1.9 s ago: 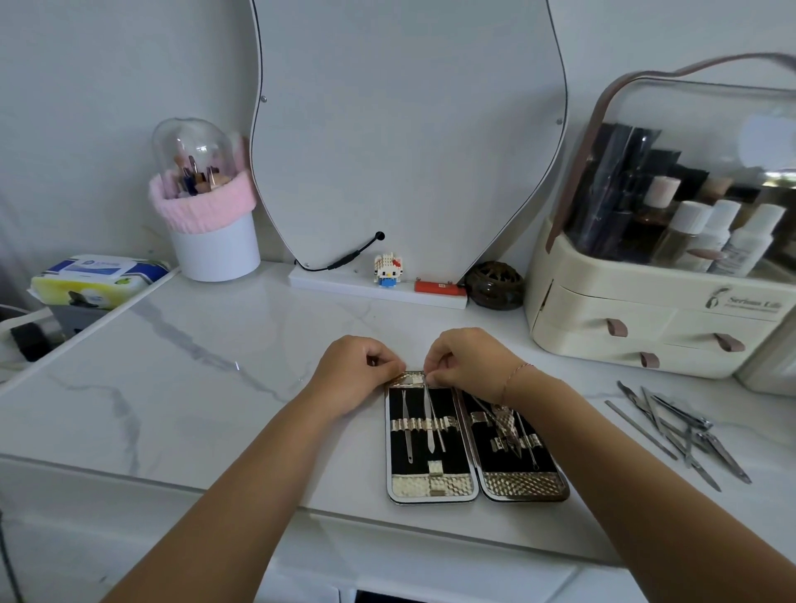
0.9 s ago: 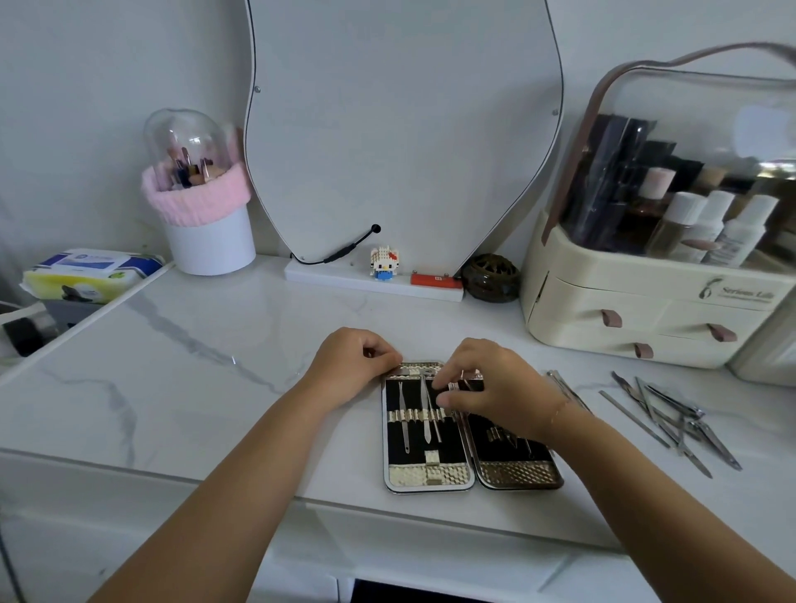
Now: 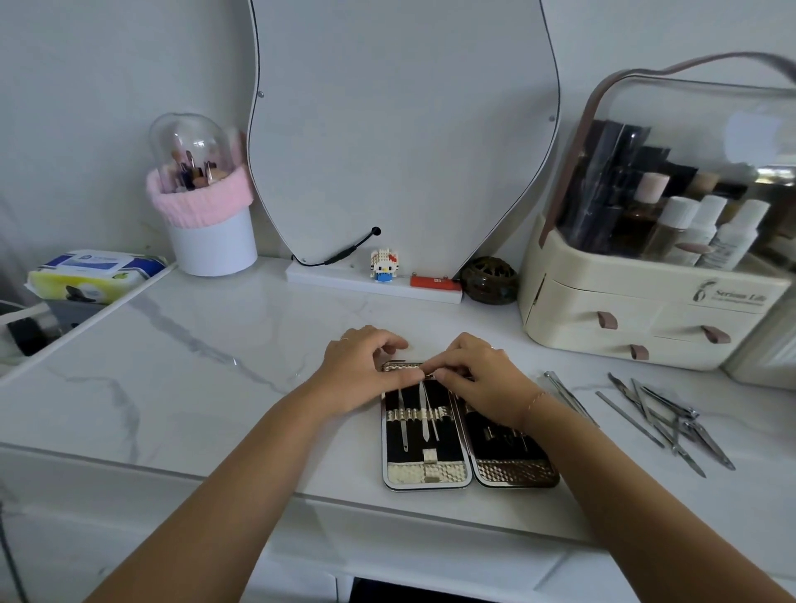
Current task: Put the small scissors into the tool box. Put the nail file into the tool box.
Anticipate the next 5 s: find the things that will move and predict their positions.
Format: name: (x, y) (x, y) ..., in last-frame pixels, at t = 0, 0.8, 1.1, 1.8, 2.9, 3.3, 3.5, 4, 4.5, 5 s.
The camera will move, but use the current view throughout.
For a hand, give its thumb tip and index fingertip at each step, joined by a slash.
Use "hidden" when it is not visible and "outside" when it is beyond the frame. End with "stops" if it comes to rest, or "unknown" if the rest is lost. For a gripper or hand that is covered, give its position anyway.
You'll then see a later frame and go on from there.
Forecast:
flat steel nail file: (629, 419) (629, 419) (629, 419) (629, 419) hidden hidden (606, 413) (601, 416) (611, 447) (626, 461)
left hand: (426, 372)/(412, 342) (449, 420)/(418, 343) (451, 424)/(419, 345) (409, 366)/(401, 353) (398, 354)/(403, 359) stops
right hand: (434, 365)/(414, 363) (436, 367)/(419, 365) (439, 367)/(425, 369) (458, 362)/(449, 358) (620, 400)/(619, 398) (633, 404)/(610, 395) (610, 406)/(607, 397) (614, 406)/(614, 417) (617, 437)/(622, 453) (627, 457)/(608, 446)

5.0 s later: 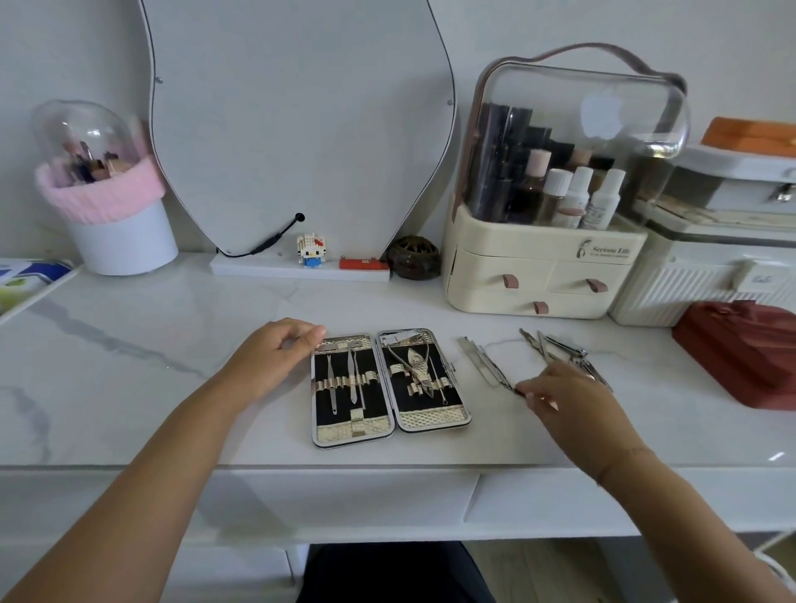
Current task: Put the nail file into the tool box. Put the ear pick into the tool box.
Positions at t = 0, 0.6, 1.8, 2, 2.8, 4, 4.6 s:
flat steel nail file: (527, 397) (562, 453) (338, 354) (338, 359) (339, 387) stops
slim steel pick: hidden hidden hidden hidden hidden (513, 367) (441, 370)
left hand: (325, 326)/(330, 334) (324, 327)/(326, 334) (312, 319)/(317, 342) stops
right hand: (529, 394)/(515, 388) (556, 475)/(546, 442) (336, 330)/(331, 321) (334, 333)/(331, 324) (341, 327)/(336, 340) (503, 354)/(521, 371) (439, 335)/(438, 329)

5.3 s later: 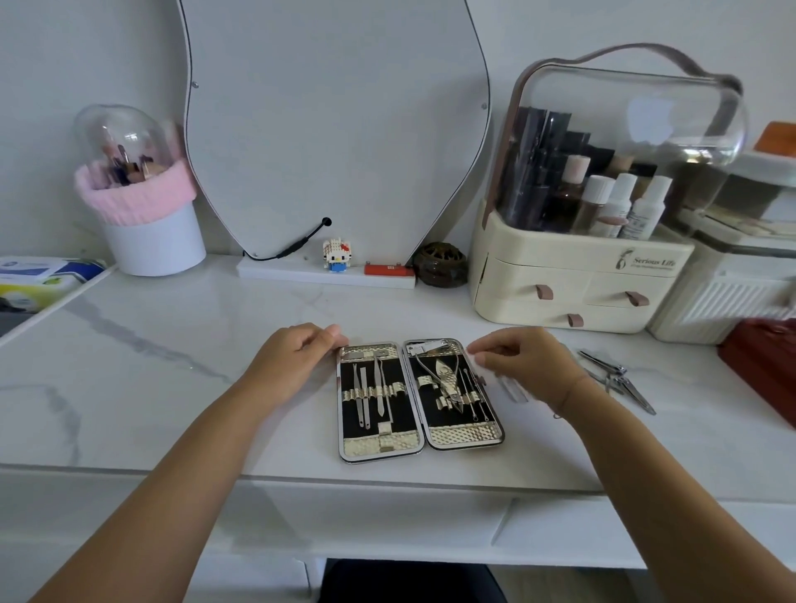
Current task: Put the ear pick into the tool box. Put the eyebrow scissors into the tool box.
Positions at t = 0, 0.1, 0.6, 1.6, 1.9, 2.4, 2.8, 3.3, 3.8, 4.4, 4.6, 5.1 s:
thin steel loop-ended needle: hidden (537, 378) (543, 383) (526, 368) (530, 371) (481, 368) (473, 368) (473, 387) stops
double-ended steel acne needle: hidden (541, 398) (541, 398) (541, 398) (541, 398) (541, 398) (541, 398) (541, 398) (538, 394) (557, 390) (535, 364) (480, 381)
right hand: (477, 356)/(467, 351) (510, 341)/(503, 335) (527, 364)/(532, 369) (520, 355)/(530, 370) (524, 350)/(532, 371) (478, 351)/(467, 336) (466, 342)/(464, 331) (466, 359)/(459, 360) (520, 372)/(541, 379) (532, 359)/(553, 371) (512, 336)/(511, 345) (464, 338)/(466, 336)

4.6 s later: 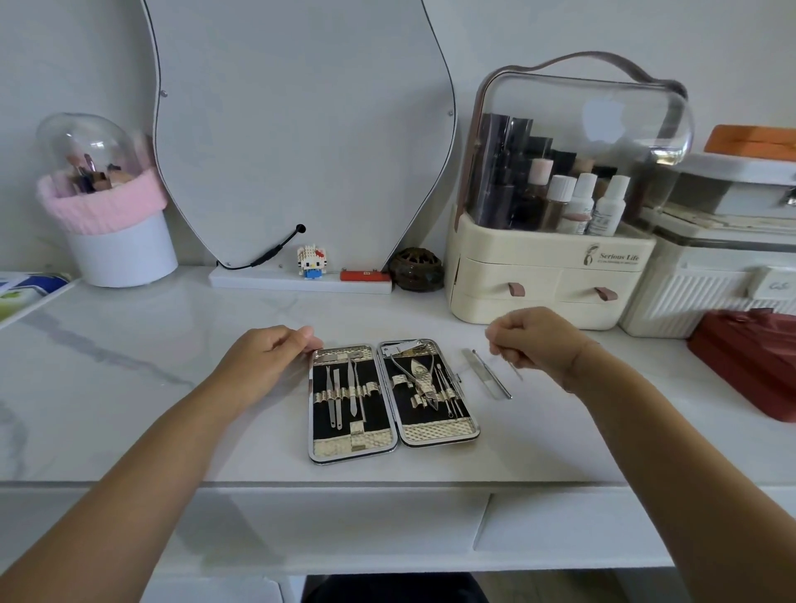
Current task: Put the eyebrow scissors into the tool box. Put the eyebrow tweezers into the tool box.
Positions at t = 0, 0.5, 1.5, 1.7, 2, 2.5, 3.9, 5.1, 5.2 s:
double-ended steel acne needle: (507, 357) (456, 379) (457, 400) (456, 394) (455, 392) (456, 390) (456, 390) hidden hidden
slim steel tweezers: (493, 374) (493, 374) (493, 374) (493, 374) (493, 374) (493, 374) (514, 372) (411, 374) (410, 374)
right hand: (486, 332)/(485, 341) (438, 337)/(440, 335) (445, 380)/(439, 354) (451, 417)/(437, 359) (447, 416)/(436, 354) (542, 351)/(541, 353) (508, 357)/(523, 354) (401, 347)/(395, 341) (400, 350)/(391, 344)

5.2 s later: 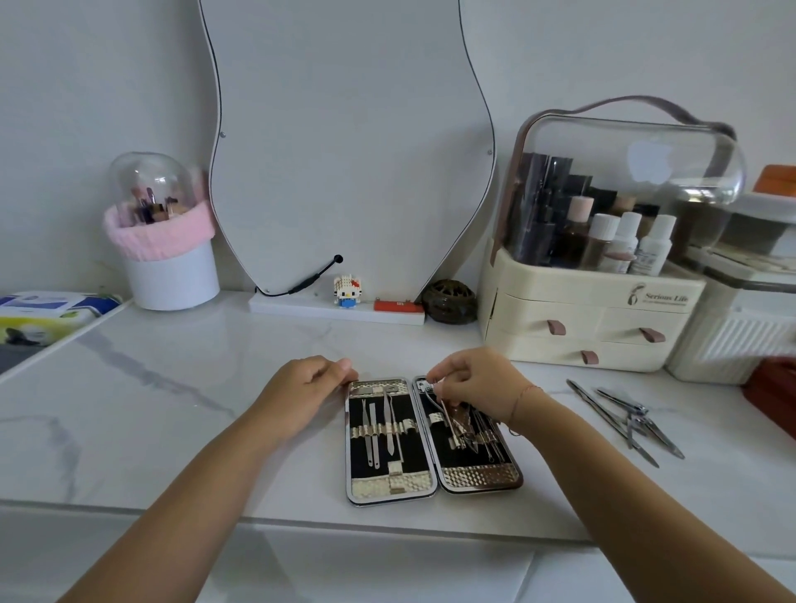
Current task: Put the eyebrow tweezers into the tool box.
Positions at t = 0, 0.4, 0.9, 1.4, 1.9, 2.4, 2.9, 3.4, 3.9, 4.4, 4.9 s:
slim steel tweezers: (448, 413) (448, 421) (451, 425) (452, 430) (454, 437) (454, 438) (454, 434) (447, 423) (445, 416) (446, 415) (449, 421)
right hand: (436, 386)/(427, 379) (425, 398)/(422, 386) (430, 397)/(429, 390) (427, 399)/(425, 393) (427, 400)/(422, 400) (425, 397)/(428, 401) (471, 465)/(457, 423) (452, 458)/(434, 399) (445, 451)/(428, 402) (446, 453)/(429, 401) (455, 461)/(436, 413)

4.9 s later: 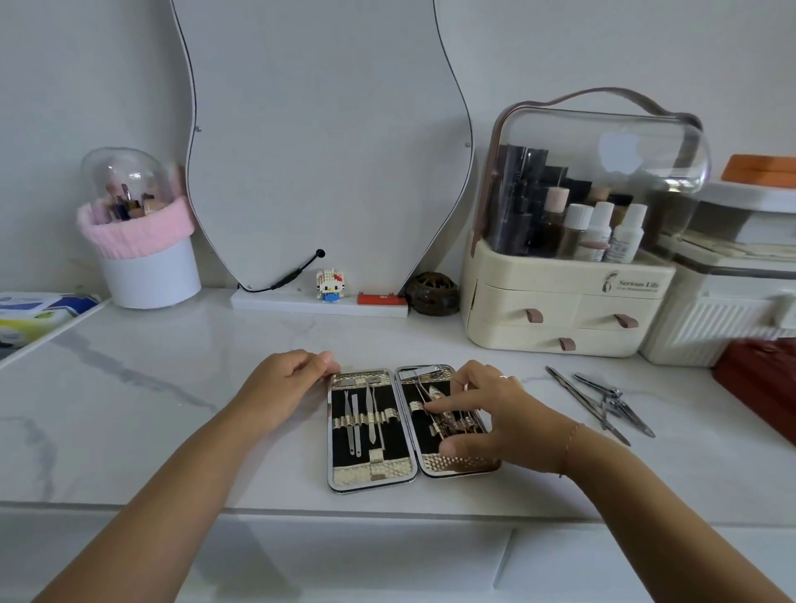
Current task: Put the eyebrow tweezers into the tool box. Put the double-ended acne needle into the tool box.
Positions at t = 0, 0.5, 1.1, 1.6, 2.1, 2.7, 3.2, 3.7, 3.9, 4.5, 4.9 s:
flat steel cuticle tool: (603, 413) (595, 398) (587, 381) (450, 371) (335, 390) (333, 394) (331, 397) (332, 396) stops
right hand: (435, 446)/(418, 401) (568, 387)/(582, 397) (571, 384)/(599, 394) (453, 371)/(450, 345) (338, 368)/(338, 354) (341, 358)/(331, 361) (333, 369)/(330, 365) (342, 365)/(337, 362) (332, 359)/(335, 359) stops

